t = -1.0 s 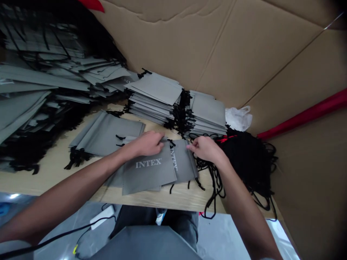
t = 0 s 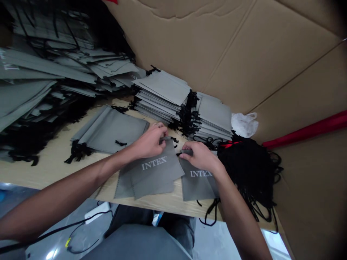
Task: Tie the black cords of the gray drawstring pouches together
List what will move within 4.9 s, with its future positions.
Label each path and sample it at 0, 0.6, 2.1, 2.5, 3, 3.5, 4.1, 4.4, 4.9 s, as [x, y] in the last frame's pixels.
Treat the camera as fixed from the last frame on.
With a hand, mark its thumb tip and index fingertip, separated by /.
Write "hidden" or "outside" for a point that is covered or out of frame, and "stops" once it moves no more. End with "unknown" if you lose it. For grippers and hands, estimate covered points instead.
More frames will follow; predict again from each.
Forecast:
gray INTEX drawstring pouch: [155, 168] [162, 177] [153, 180] [159, 181] [160, 182] [155, 186] [158, 189] [158, 190] [168, 186]
left hand: [164, 141]/[167, 138] [176, 146]/[178, 144] [176, 147]/[178, 147] [178, 149]/[178, 146] [178, 149]/[179, 147] [175, 154]/[176, 155] [174, 154]/[174, 156] [174, 154]/[173, 156] [179, 151]/[179, 147]

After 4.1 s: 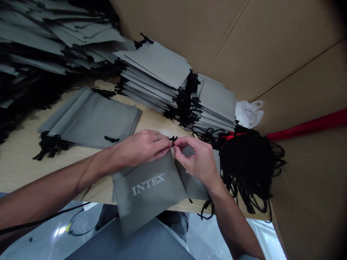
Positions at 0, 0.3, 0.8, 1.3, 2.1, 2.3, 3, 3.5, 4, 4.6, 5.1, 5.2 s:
gray INTEX drawstring pouch: [150, 189] [149, 190] [162, 187] [141, 180] [133, 177] [134, 177] [133, 173] [136, 176] [131, 170] [133, 176] [128, 178] [129, 178]
left hand: [169, 149]/[170, 150] [169, 149]/[168, 151] [176, 146]/[175, 140] [172, 147]/[175, 152] [173, 148]/[176, 152] [173, 149]/[175, 153] [171, 146]/[173, 152] [172, 148]/[173, 147] [167, 148]/[168, 154] [172, 149]/[171, 150] [170, 148]/[168, 154] [170, 147]/[168, 152]
right hand: [178, 147]/[175, 146] [177, 148]/[173, 148] [180, 144]/[180, 141] [179, 147]/[179, 143] [180, 150]/[178, 144] [179, 152]/[179, 144] [181, 149]/[179, 145] [173, 156]/[172, 143] [173, 154]/[175, 149] [174, 151]/[175, 146] [171, 153]/[174, 148] [172, 155]/[174, 145]

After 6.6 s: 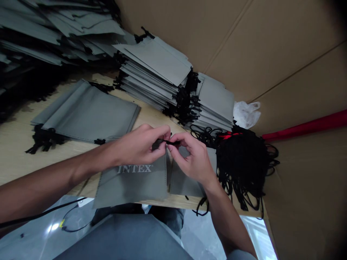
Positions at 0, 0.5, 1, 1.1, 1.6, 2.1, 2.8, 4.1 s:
gray INTEX drawstring pouch: [134, 175] [131, 172] [116, 191] [117, 189] [130, 178] [130, 177] [134, 176] [127, 182]
left hand: [165, 145]/[167, 144] [163, 142]/[162, 148] [170, 156]/[165, 167] [170, 153]/[166, 163] [169, 143]/[169, 145] [170, 140]/[171, 140] [165, 145]/[165, 144] [162, 144]/[154, 153]
right hand: [170, 148]/[169, 143] [170, 148]/[171, 143] [175, 156]/[178, 151] [176, 154]/[178, 149] [172, 150]/[177, 140] [178, 144]/[178, 137] [170, 151]/[168, 147] [167, 152]/[171, 142]

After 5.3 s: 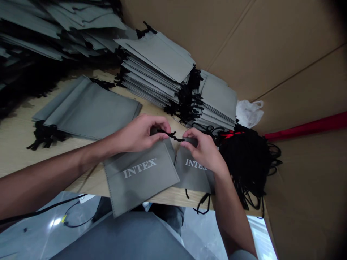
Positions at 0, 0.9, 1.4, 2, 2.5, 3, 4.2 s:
gray INTEX drawstring pouch: [141, 173] [140, 172] [140, 173] [140, 178] [137, 180] [133, 182] [127, 172]
left hand: [170, 137]/[170, 135] [171, 138]/[171, 137] [171, 139]/[173, 137] [176, 136]/[175, 131] [172, 137]/[174, 139] [168, 144]/[166, 146] [168, 144]/[171, 149]
right hand: [181, 143]/[183, 139] [179, 143]/[179, 139] [181, 142]/[180, 138] [177, 139]/[176, 138] [178, 141]/[175, 139] [175, 143]/[171, 144] [171, 150]/[172, 146]

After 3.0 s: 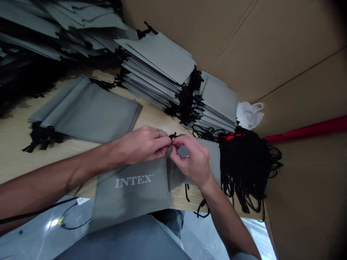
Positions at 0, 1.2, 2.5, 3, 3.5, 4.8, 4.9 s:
gray INTEX drawstring pouch: [132, 186] [126, 175] [127, 183] [133, 182] [129, 182] [136, 183] [136, 184]
gray INTEX drawstring pouch: [194, 165] [194, 165] [194, 165] [194, 165] [194, 165] [192, 172] [191, 171]
left hand: [169, 146]/[166, 148] [168, 146]/[171, 151] [168, 144]/[173, 147] [168, 150]/[162, 164] [166, 145]/[157, 154] [175, 139]/[174, 140] [176, 139]/[174, 140]
right hand: [175, 146]/[172, 146] [172, 153]/[172, 149] [170, 151]/[170, 147] [171, 157]/[177, 151] [181, 148]/[181, 142] [180, 145]/[180, 146] [180, 145]/[180, 147]

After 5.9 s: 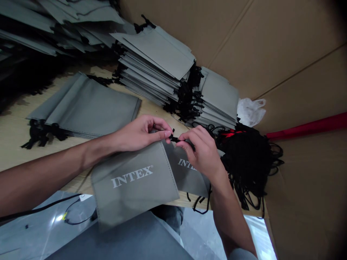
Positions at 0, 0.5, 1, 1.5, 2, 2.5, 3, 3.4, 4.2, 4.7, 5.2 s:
gray INTEX drawstring pouch: [133, 181] [134, 181] [137, 178] [140, 177] [139, 179] [138, 177] [139, 187] [133, 185] [138, 178] [140, 180] [141, 180]
gray INTEX drawstring pouch: [190, 168] [195, 171] [194, 174] stops
left hand: [174, 136]/[172, 137] [174, 135]/[172, 135] [173, 139]/[173, 136] [170, 137]/[171, 138] [164, 139]/[167, 141] [160, 141]/[165, 148] [165, 144]/[168, 146] [163, 145]/[159, 151] [166, 143]/[164, 148] [167, 148]/[160, 156] [166, 146]/[162, 156]
right hand: [177, 142]/[179, 143] [186, 136]/[184, 135] [175, 139]/[175, 136] [172, 142]/[170, 137] [172, 142]/[167, 140] [171, 141]/[170, 147] [169, 143]/[169, 149] [168, 145]/[170, 151] [167, 142]/[175, 150] [175, 134]/[178, 150] [174, 135]/[176, 150]

